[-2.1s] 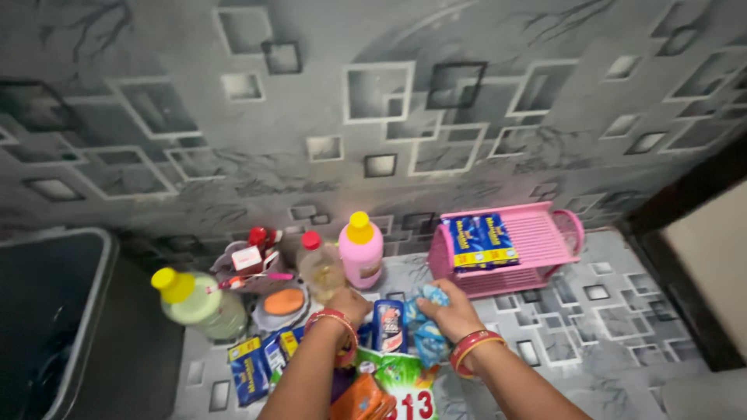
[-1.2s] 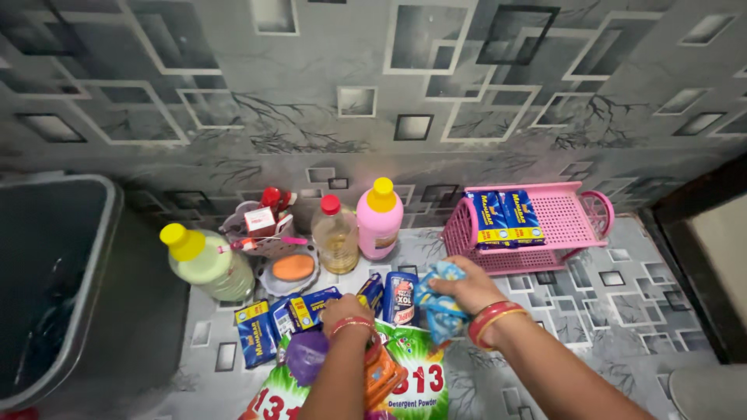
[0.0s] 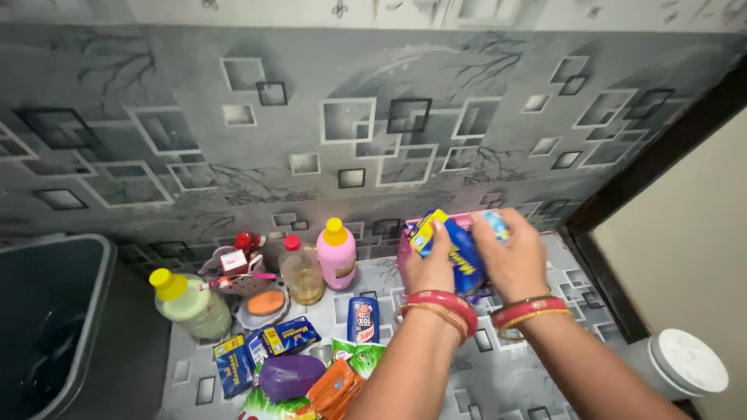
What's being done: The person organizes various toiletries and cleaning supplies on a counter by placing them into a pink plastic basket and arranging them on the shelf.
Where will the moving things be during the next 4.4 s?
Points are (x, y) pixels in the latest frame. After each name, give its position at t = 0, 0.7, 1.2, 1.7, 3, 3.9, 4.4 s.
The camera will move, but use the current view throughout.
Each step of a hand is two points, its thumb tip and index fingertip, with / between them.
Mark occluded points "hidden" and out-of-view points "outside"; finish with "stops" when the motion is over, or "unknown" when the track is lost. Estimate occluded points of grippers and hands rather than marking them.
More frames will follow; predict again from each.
blue patterned cloth: (495, 226) (459, 237) (526, 294) (473, 299) (439, 257) (459, 286) (350, 277)
blue and yellow soap packet: (451, 250) (466, 229) (472, 268) (459, 275) (427, 238) stops
left hand: (435, 224)/(444, 231) (439, 206)/(496, 213) (475, 246)/(460, 227) (452, 280)/(438, 261) (409, 277)/(414, 249) (424, 261)/(421, 261) (375, 254)/(370, 261)
right hand: (475, 219)/(481, 229) (474, 264)/(460, 234) (499, 250)/(489, 244) (453, 312)/(475, 281) (423, 255)/(449, 239) (447, 257)/(453, 256) (393, 287)/(394, 271)

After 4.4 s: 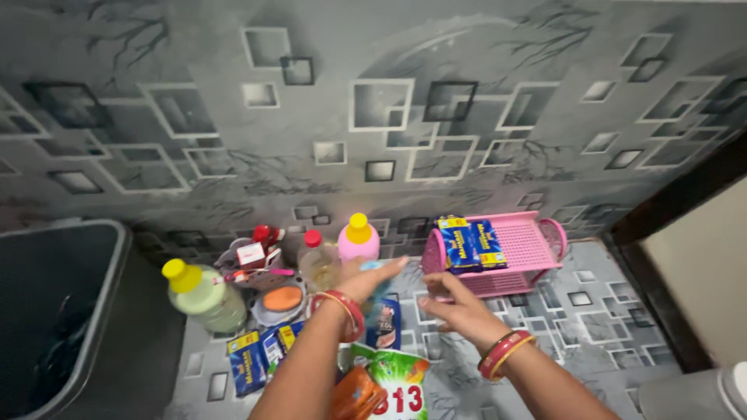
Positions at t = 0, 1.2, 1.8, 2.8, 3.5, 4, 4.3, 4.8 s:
blue patterned cloth: (375, 286) hidden (368, 294) (516, 265) (517, 284) (560, 287) (583, 207) (614, 257)
blue and yellow soap packet: (291, 337) (310, 327) (393, 292) (537, 211) (511, 238) (491, 258) (546, 277) (560, 268)
left hand: (404, 262)/(397, 268) (295, 327)/(290, 314) (387, 312)/(364, 299) (483, 169)/(539, 204) (469, 197)/(521, 209) (472, 187)/(530, 218) (519, 209)/(566, 219) (536, 193)/(586, 205)
right hand: (423, 300)/(424, 282) (405, 307)/(405, 299) (418, 298)/(429, 289) (503, 282)/(531, 206) (530, 323)/(531, 277) (547, 315)/(541, 273) (580, 241)/(573, 198) (643, 306)/(607, 252)

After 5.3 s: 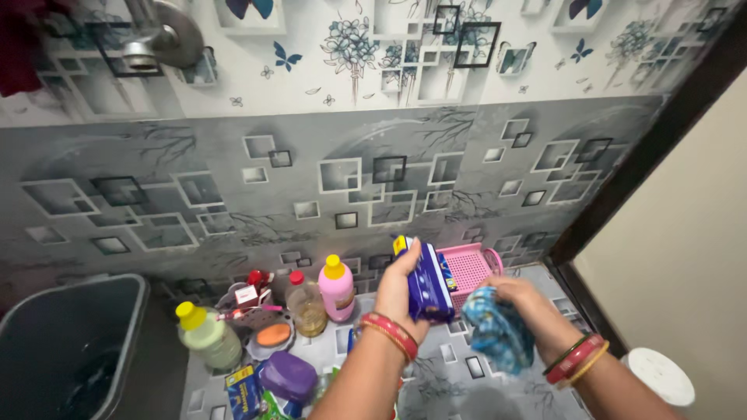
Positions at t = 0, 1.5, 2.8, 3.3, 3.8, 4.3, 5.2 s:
blue patterned cloth: (497, 329) (461, 301) (391, 387) (414, 323) (363, 353) (354, 355) (365, 360)
orange soap multipack: (328, 411) (328, 411) (345, 395) (331, 364) (338, 364) stops
green 1313 detergent bag: (330, 392) (330, 392) (376, 407) (399, 358) (417, 365) stops
purple soap box: (288, 377) (288, 377) (288, 377) (288, 377) (295, 353) (307, 358) (307, 358)
left hand: (415, 240)/(430, 252) (347, 322)/(349, 321) (352, 397)/(336, 368) (330, 363)/(315, 345) (308, 367)/(271, 343) (279, 393)/(249, 394) (262, 408)/outside
right hand: (488, 297)/(471, 304) (459, 292)/(453, 272) (391, 385)/(386, 374) (419, 329)/(412, 314) (362, 352)/(356, 334) (351, 354)/(347, 336) (354, 353)/(349, 339)

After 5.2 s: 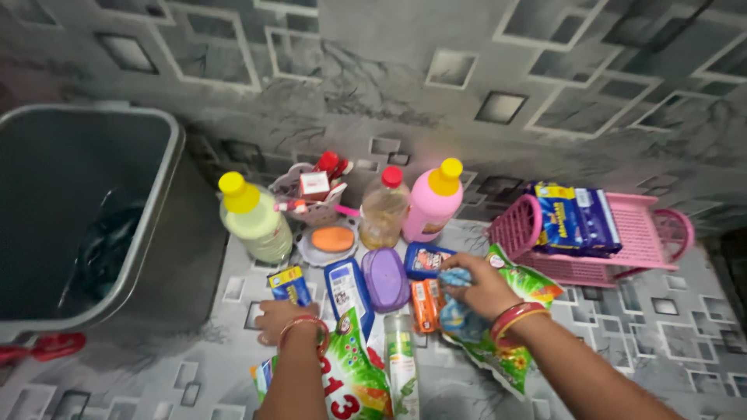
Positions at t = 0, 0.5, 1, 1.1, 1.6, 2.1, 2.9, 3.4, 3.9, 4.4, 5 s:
blue patterned cloth: (459, 303) (455, 293) (548, 208) (596, 199) outside hidden hidden hidden hidden hidden hidden
blue and yellow soap packet: (291, 291) (312, 262) (515, 238) (572, 231) outside outside hidden outside outside outside hidden
left hand: (314, 307)/(270, 311) (327, 262)/(313, 280) (534, 233)/(514, 235) (595, 225)/(569, 219) outside outside unknown
right hand: (446, 290)/(442, 271) (446, 278)/(456, 255) (575, 225)/(569, 195) (620, 225)/(587, 203) outside unknown

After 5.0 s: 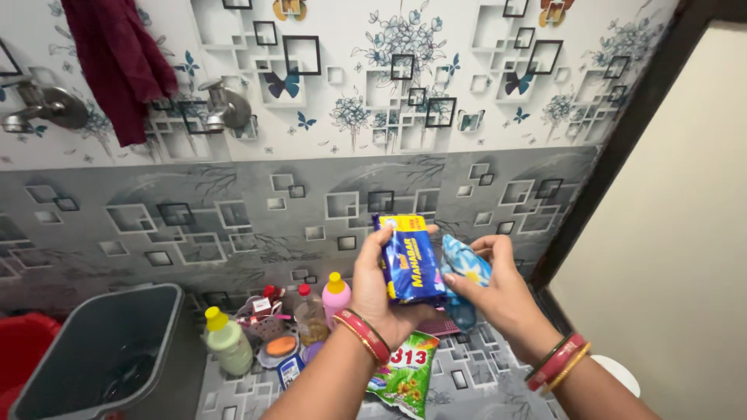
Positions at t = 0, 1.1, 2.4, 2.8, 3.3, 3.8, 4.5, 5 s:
blue patterned cloth: (465, 275) (392, 280) hidden (372, 301) (360, 305) (386, 335) (385, 374) (349, 351)
blue and yellow soap packet: hidden (406, 276) (404, 293) stops
blue and yellow soap packet: (409, 258) (462, 268) (426, 289) stops
left hand: (386, 222)/(434, 224) (398, 271)/(401, 263) (396, 321)/(404, 300) (373, 270)/(366, 265) (329, 312)/(325, 305) (350, 358)/(344, 362) (357, 370)/(352, 363) (332, 362)/(329, 359)
right hand: (450, 276)/(465, 253) (469, 268)/(466, 270) (419, 297)/(429, 279) (396, 282)/(403, 272) (362, 306)/(366, 297) (393, 341)/(381, 326) (387, 401)/(383, 378) (342, 363)/(342, 344)

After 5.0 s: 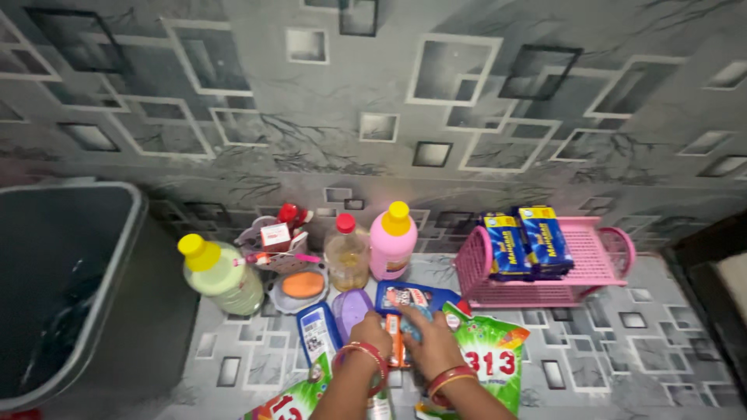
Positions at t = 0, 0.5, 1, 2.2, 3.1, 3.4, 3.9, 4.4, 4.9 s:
blue patterned cloth: (414, 323) (430, 341) (523, 254) outside hidden outside hidden hidden outside
orange soap multipack: (397, 341) (411, 344) (461, 276) (666, 307) outside (708, 230) (657, 283) hidden hidden
left hand: (385, 328)/(379, 319) (387, 315)/(388, 308) (454, 211)/(468, 242) (452, 135)/(588, 175) (493, 61)/(611, 167) (440, 25)/(617, 88) (511, 82)/(558, 168) unknown
right hand: (402, 339)/(404, 311) (408, 349)/(414, 323) (517, 231)/(514, 192) outside unknown

